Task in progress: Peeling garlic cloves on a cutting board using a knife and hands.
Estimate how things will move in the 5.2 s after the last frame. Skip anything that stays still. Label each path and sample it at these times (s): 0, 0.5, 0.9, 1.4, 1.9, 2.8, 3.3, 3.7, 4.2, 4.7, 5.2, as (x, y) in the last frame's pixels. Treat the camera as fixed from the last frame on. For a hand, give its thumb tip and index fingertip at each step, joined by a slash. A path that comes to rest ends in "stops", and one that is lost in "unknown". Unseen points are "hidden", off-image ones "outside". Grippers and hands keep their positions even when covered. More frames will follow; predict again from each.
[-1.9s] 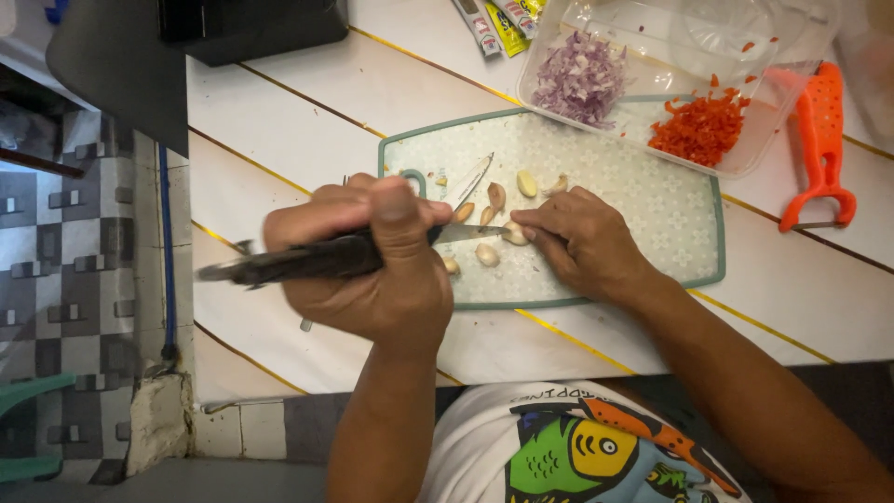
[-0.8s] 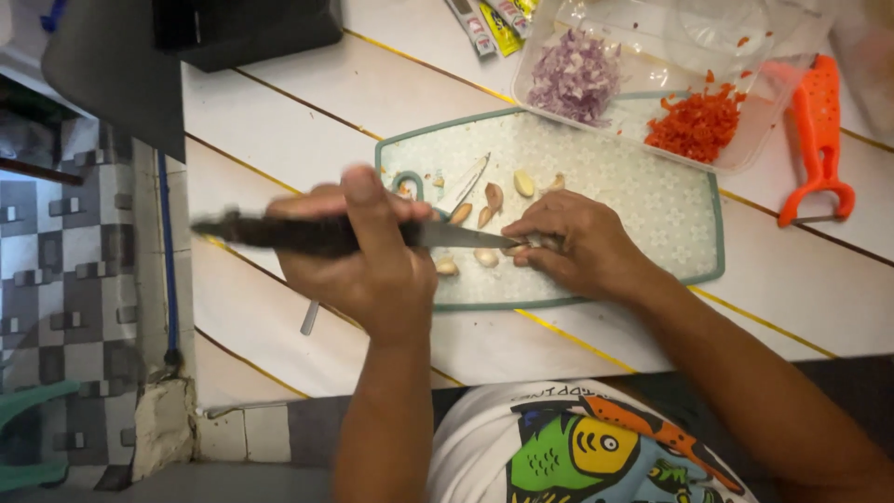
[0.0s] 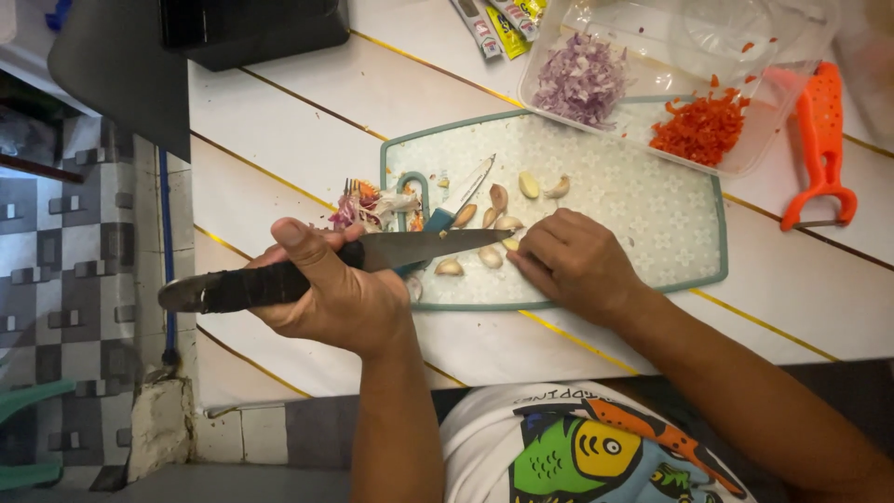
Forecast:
large black-handled knife: (346, 257) (308, 272) (327, 270) (309, 279) (270, 345) (312, 407) (266, 436) (199, 432) (434, 231) (455, 254) (454, 261)
pale garlic clove: (490, 257) (490, 257) (490, 257) (490, 257) (490, 257) (490, 257) (492, 252) (523, 224) (516, 231) (505, 251) (499, 261)
left hand: (282, 227)/(302, 254) (222, 249)/(275, 268) (249, 245)/(281, 265) (214, 260)/(249, 274) (140, 375)/(228, 352) (247, 435)/(269, 401) (192, 462)/(220, 442) (97, 409)/(196, 399) (467, 232)/(460, 227) (498, 252)/(489, 253) (497, 267)/(490, 263)
right hand: (510, 248)/(532, 255) (516, 250)/(515, 243) (517, 241)/(512, 235) (530, 230)/(521, 216) (569, 288)/(560, 248) (542, 280)/(530, 274) (501, 249)/(494, 242) (534, 217)/(529, 221) (522, 226)/(520, 230) (508, 267)/(504, 253) (509, 245)/(503, 261)

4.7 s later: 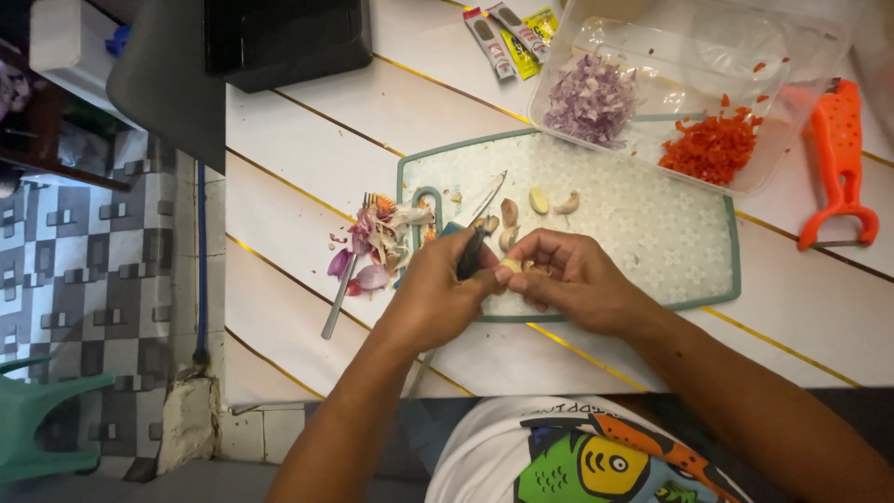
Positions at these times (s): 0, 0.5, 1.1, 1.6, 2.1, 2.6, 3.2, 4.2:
large black-handled knife: (461, 268) (460, 275) (455, 274) (452, 275) (447, 277) (434, 275) (413, 297) (430, 298)
tan garlic clove: (459, 283) (459, 283) (459, 283) (459, 283) (459, 283) (459, 283) (459, 283) (479, 256)
pale garlic clove: (510, 267) (504, 276) (498, 269) (498, 272) (485, 244) stops
left hand: (502, 268)/(494, 269) (501, 282)/(495, 277) (490, 271)/(482, 268) (493, 275)/(489, 263) (498, 274)/(485, 269) (476, 264)/(466, 257) (448, 291)/(447, 283) (461, 289)/(466, 255)
right hand: (512, 282)/(510, 269) (514, 261)/(509, 277) (527, 245)/(518, 255) (504, 271)/(495, 265) (505, 272)/(498, 269) (525, 235)/(523, 229) (553, 225)/(549, 213) (556, 216)/(537, 207)

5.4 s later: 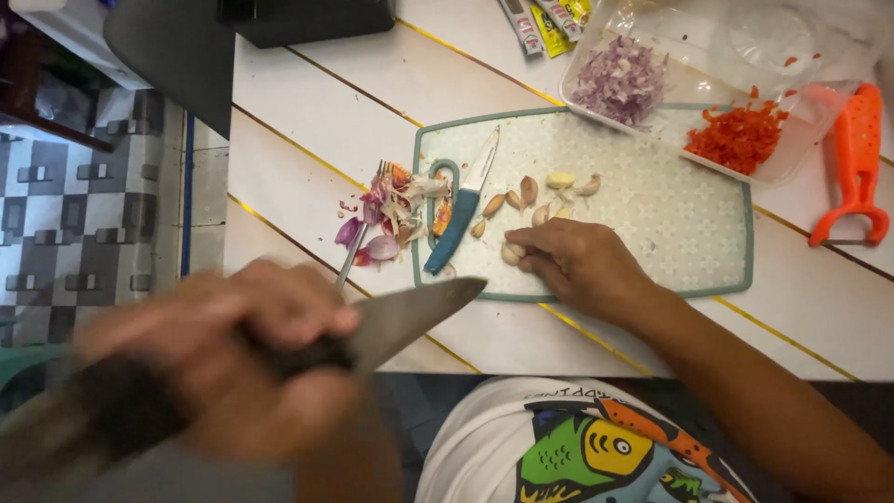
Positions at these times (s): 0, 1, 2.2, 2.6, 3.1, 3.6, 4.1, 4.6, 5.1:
large black-handled knife: (328, 349) (410, 257) (333, 330) (419, 325) (434, 266) (463, 256) (444, 259) (448, 265) (533, 278)
left hand: (165, 333)/(192, 324) (341, 191)/(351, 211) (144, 474)/(198, 357) (395, 402)/(359, 326) (447, 282)/(430, 297) (357, 287)/(404, 266) (422, 268)/(462, 252) (443, 306)/(459, 264) (521, 316)/(516, 258)
right hand: (525, 262)/(509, 238) (512, 269)/(510, 252) (529, 237)/(495, 250) (520, 181)/(538, 204) (541, 147)/(553, 172) (541, 136)/(559, 162) (601, 143)/(566, 118) (557, 238)/(555, 219) (541, 257)/(532, 239)

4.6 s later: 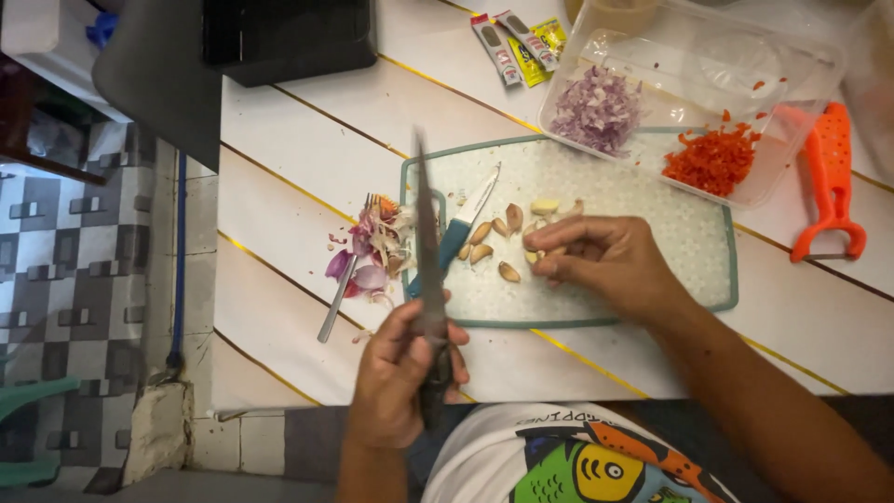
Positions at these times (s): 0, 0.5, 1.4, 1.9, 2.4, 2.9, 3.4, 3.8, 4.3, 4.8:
large black-handled knife: (432, 300) (515, 310) (520, 314) (520, 312) (514, 305) (506, 295) (486, 297) (514, 307) (519, 305) (532, 307)
left hand: (427, 343)/(443, 298) (505, 349)/(499, 290) (513, 353)/(499, 290) (515, 347)/(500, 288) (513, 344)/(499, 287) (507, 330)/(496, 282) (487, 330)/(484, 281) (507, 348)/(492, 286) (511, 347)/(500, 287) (527, 345)/(518, 287)
right hand: (539, 267)/(536, 248) (524, 287)/(515, 269) (519, 278)/(509, 258) (516, 280)/(507, 262) (513, 279)/(500, 259) (511, 274)/(497, 255) (512, 274)/(490, 253) (520, 268)/(507, 248) (535, 244)/(498, 263) (539, 244)/(494, 260)

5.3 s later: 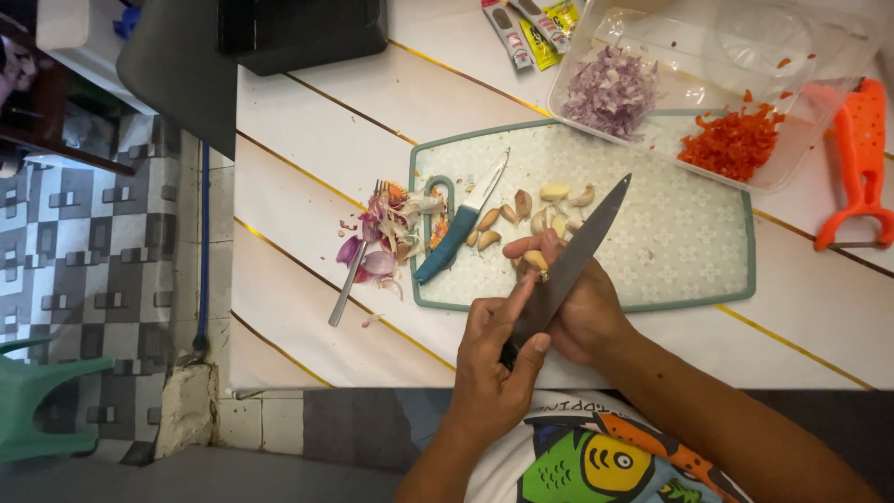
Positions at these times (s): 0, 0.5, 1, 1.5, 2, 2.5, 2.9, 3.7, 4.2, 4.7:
large black-handled knife: (548, 298) (539, 292) (536, 289) (531, 283) (527, 284) (546, 297) (546, 292) (542, 290) (500, 284) (538, 293)
left hand: (543, 334)/(528, 276) (539, 334)/(518, 274) (536, 333)/(513, 277) (533, 329)/(510, 275) (522, 331)/(510, 275) (543, 336)/(521, 276) (547, 331)/(528, 276) (544, 333)/(528, 276) (507, 317)/(495, 264) (528, 331)/(515, 271)
right hand: (549, 229)/(510, 253) (533, 229)/(499, 263) (527, 229)/(503, 265) (519, 245)/(512, 266) (543, 218)/(501, 256) (555, 219)/(512, 263) (551, 219)/(521, 263) (551, 220)/(516, 262) (551, 219)/(502, 255) (543, 218)/(498, 255)

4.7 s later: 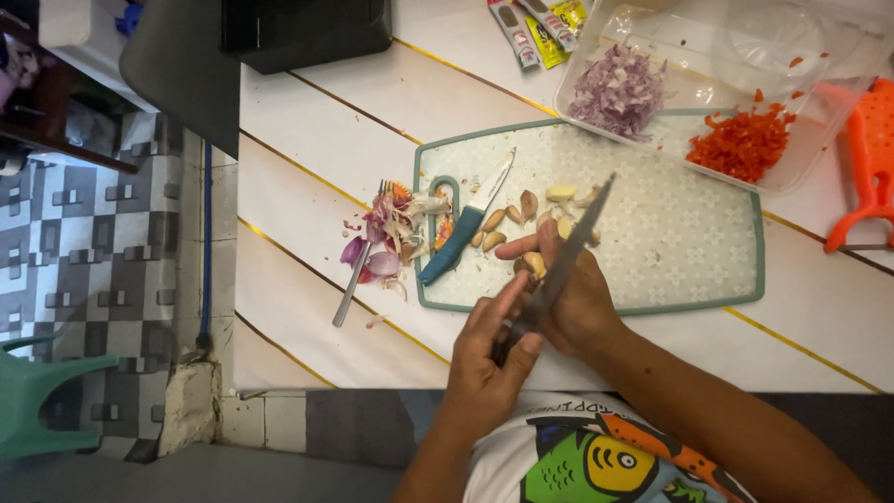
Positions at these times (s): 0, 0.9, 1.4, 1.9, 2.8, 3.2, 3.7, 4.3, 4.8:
large black-handled knife: (543, 295) (520, 290) (501, 290) (521, 293) (546, 296) (551, 296) (557, 294) (545, 289) (472, 283)
tan garlic clove: (534, 264) (530, 262) (509, 261) (512, 260) (541, 266) (548, 261) (556, 263) (524, 277) (500, 288)
left hand: (533, 332)/(520, 271) (516, 327)/(510, 276) (499, 320)/(495, 271) (519, 335)/(503, 276) (540, 340)/(528, 285) (545, 341)/(530, 285) (549, 341)/(539, 285) (539, 330)/(520, 280) (481, 306)/(466, 258)
right hand: (549, 219)/(503, 255) (553, 230)/(503, 257) (516, 255)/(478, 241) (519, 248)/(496, 255) (550, 244)/(530, 276) (554, 243)/(535, 269) (554, 248)/(546, 276) (538, 257)/(533, 272) (513, 257)/(479, 243)

